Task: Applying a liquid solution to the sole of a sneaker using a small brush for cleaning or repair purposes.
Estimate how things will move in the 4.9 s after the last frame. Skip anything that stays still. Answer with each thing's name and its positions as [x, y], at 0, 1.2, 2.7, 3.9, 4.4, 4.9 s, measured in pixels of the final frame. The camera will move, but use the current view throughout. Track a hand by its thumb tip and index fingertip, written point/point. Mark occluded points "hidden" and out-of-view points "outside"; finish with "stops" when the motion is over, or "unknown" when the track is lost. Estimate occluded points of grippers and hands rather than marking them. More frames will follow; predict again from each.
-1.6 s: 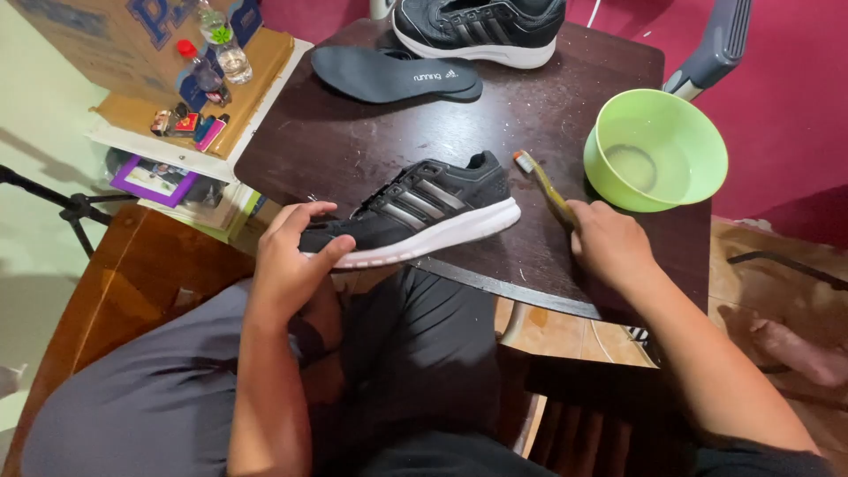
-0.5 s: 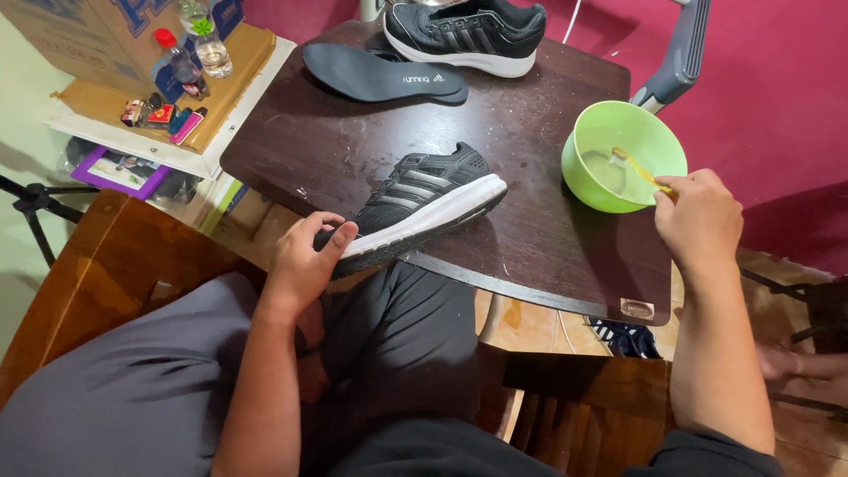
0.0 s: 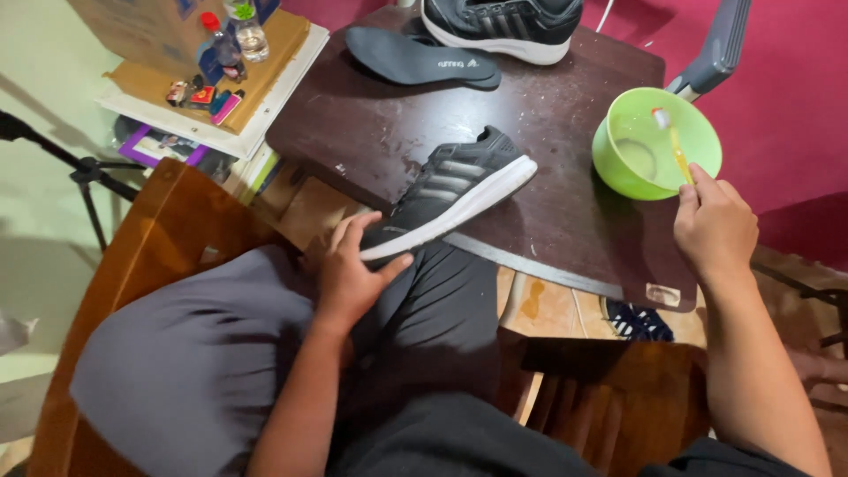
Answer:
black sneaker with white sole: [450, 195] [450, 200] [458, 217] [478, 205] [475, 396] [475, 396]
yellow toothbrush: [678, 151] [643, 161] [533, 222] [537, 198] stops
left hand: [406, 255]/[379, 218] [403, 232]/[394, 183] [420, 280]/[393, 237] [445, 263]/[411, 213] outside outside
right hand: [690, 189]/[693, 164] [664, 206]/[661, 178] [577, 264]/[562, 246] [566, 248]/[555, 218] stops

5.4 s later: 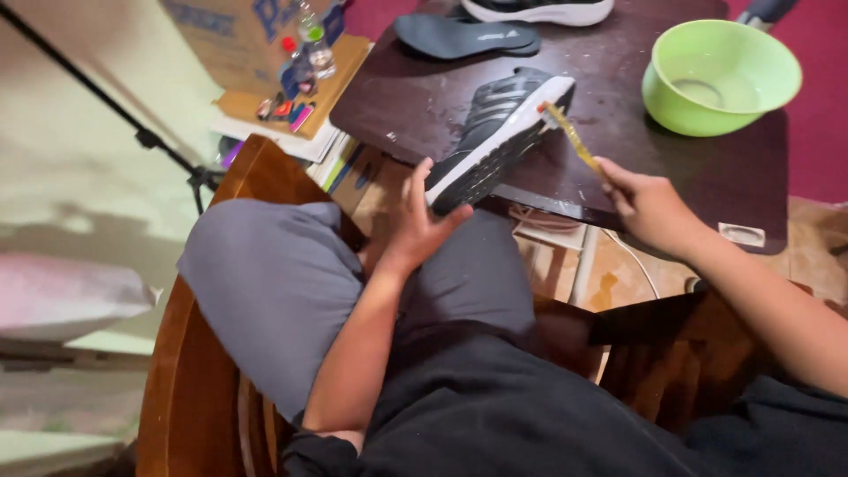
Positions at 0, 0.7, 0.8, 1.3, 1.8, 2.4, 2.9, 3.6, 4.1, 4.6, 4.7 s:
black sneaker with white sole: [501, 138] [516, 153] [517, 150] [526, 153] [518, 153] [513, 157] stops
yellow toothbrush: [576, 140] [569, 186] [574, 174] [566, 194] [573, 192] [553, 206] [555, 201] [541, 219] [525, 249] [544, 227] [542, 230]
left hand: [465, 207]/[426, 160] [487, 236]/[464, 203] [486, 235]/[462, 202] [489, 240]/[469, 209] [488, 240]/[466, 211] [492, 246]/[472, 215] [486, 244]/[467, 214] [486, 245]/[467, 215] [490, 250]/[476, 207] stops
right hand: [612, 192]/[596, 161] [618, 214]/[588, 187] [621, 210]/[590, 184] [612, 221]/[584, 202] [621, 211]/[603, 191] [598, 217]/[582, 202] [610, 211]/[590, 193] [608, 236]/[578, 211] [597, 261]/[566, 248] [607, 252]/[575, 234] [601, 259]/[569, 244]

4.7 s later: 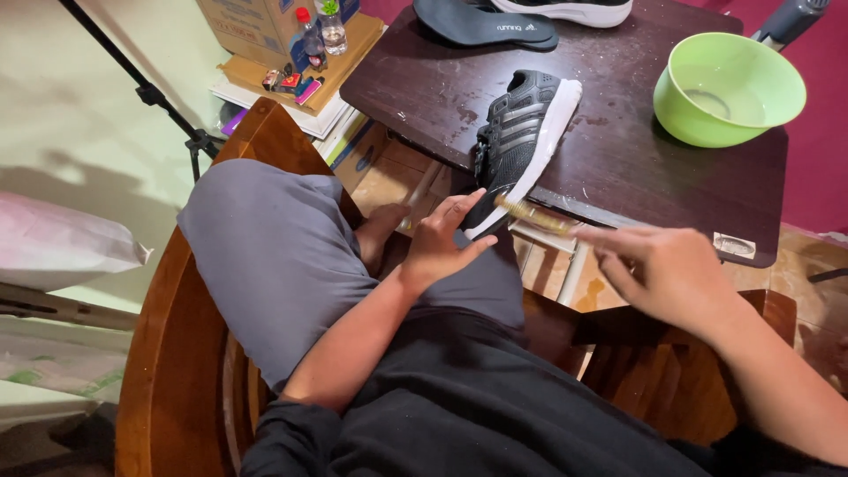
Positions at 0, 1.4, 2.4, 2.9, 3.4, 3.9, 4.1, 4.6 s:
yellow toothbrush: [546, 220] [547, 207] [579, 183] [566, 194] [565, 196] [568, 194] [566, 199] [560, 201]
right hand: [601, 253]/[571, 236] [613, 231]/[584, 212] [621, 224]/[594, 203] [608, 224]/[592, 204] [613, 219]/[600, 195] [609, 221]/[594, 196] [610, 224]/[592, 198] [607, 231]/[584, 202]

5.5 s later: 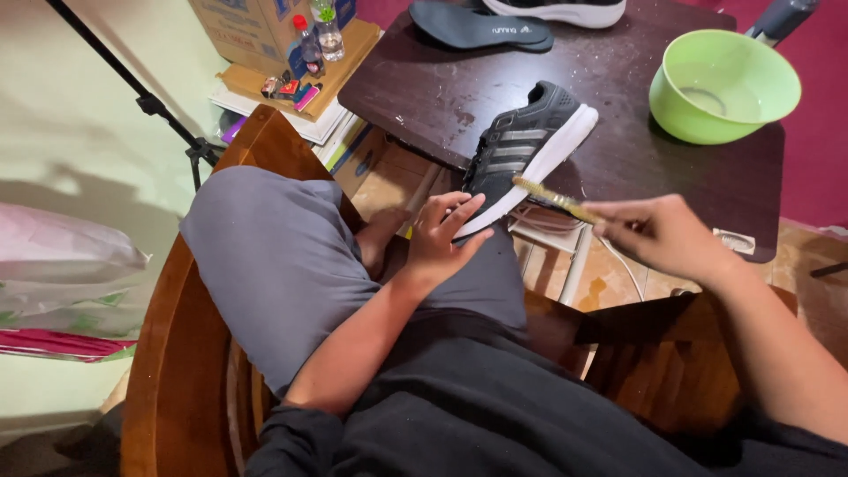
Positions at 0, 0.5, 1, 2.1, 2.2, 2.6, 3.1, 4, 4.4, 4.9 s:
yellow toothbrush: [562, 203] [559, 202] [563, 196] [585, 164] [573, 180] [587, 177] [591, 179] [576, 198] [607, 161] [590, 173]
right hand: [607, 223]/[590, 200] [608, 224]/[585, 198] [610, 219]/[592, 198] [613, 213]/[600, 193] [618, 213]/[601, 191] [622, 212]/[609, 190] [642, 208]/[626, 187] [629, 223]/[609, 201] [637, 214]/[619, 182] [624, 216]/[610, 198]

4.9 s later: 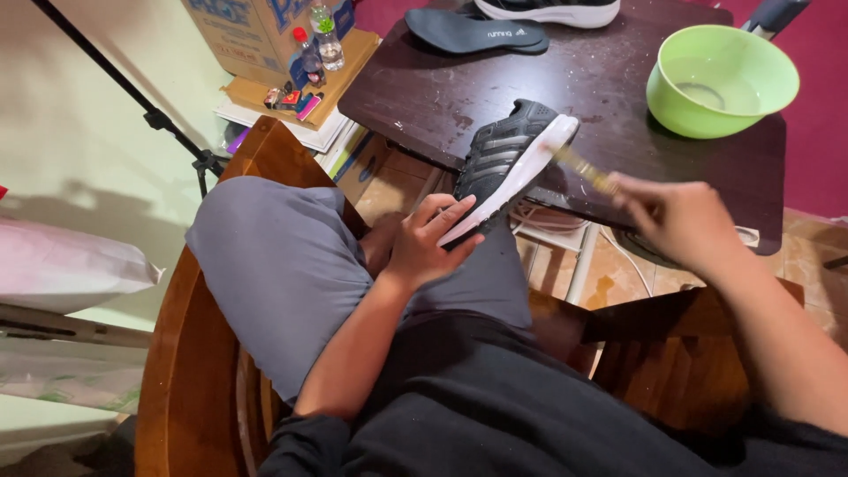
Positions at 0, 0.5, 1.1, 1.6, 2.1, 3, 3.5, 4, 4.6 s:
yellow toothbrush: [586, 170] [570, 184] [571, 186] [565, 184] [576, 174] [577, 169] [590, 160] [604, 159] [603, 162]
left hand: [480, 233]/[470, 200] [483, 235]/[476, 206] [482, 237]/[476, 207] [483, 236]/[475, 205] [482, 233]/[473, 198] [477, 231]/[471, 196] [473, 229]/[463, 183] [467, 249]/[461, 182] [463, 250]/[479, 190]
right hand: [620, 211]/[606, 194] [615, 217]/[601, 193] [612, 219]/[594, 204] [608, 213]/[593, 198] [603, 217]/[603, 220] [617, 205]/[601, 181] [624, 196]/[611, 178] [647, 187]/[627, 155] [650, 188]/[626, 158]

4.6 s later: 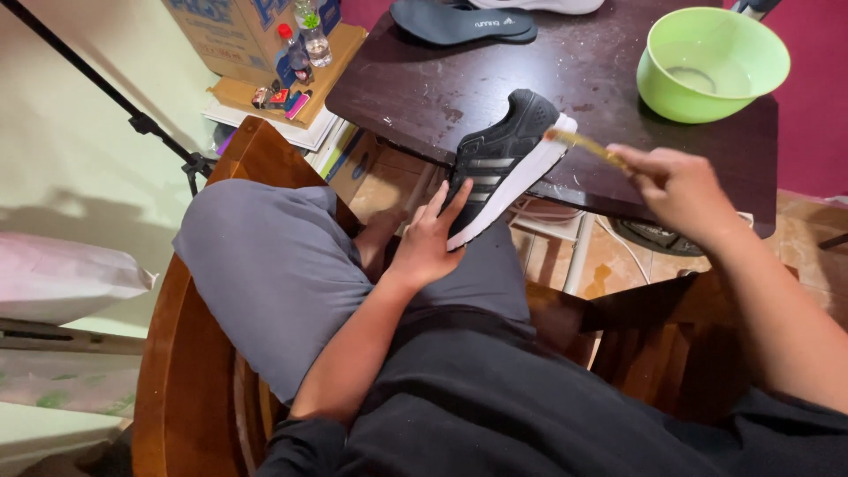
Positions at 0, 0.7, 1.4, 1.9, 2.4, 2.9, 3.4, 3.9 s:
yellow toothbrush: [595, 148] [596, 137] [598, 140] [560, 178] [559, 187] [575, 131] [552, 162] [553, 166]
left hand: [457, 244]/[470, 182] [468, 243]/[471, 183] [470, 240]/[469, 181] [484, 228]/[459, 185] [484, 226]/[463, 187] [473, 226]/[457, 189] stops
right hand: [644, 173]/[619, 143] [646, 165]/[625, 139] [643, 172]/[623, 142] [614, 194]/[581, 171] [613, 200]/[584, 181] [604, 170]/[592, 143] [595, 188]/[575, 166] [591, 189]/[574, 167]

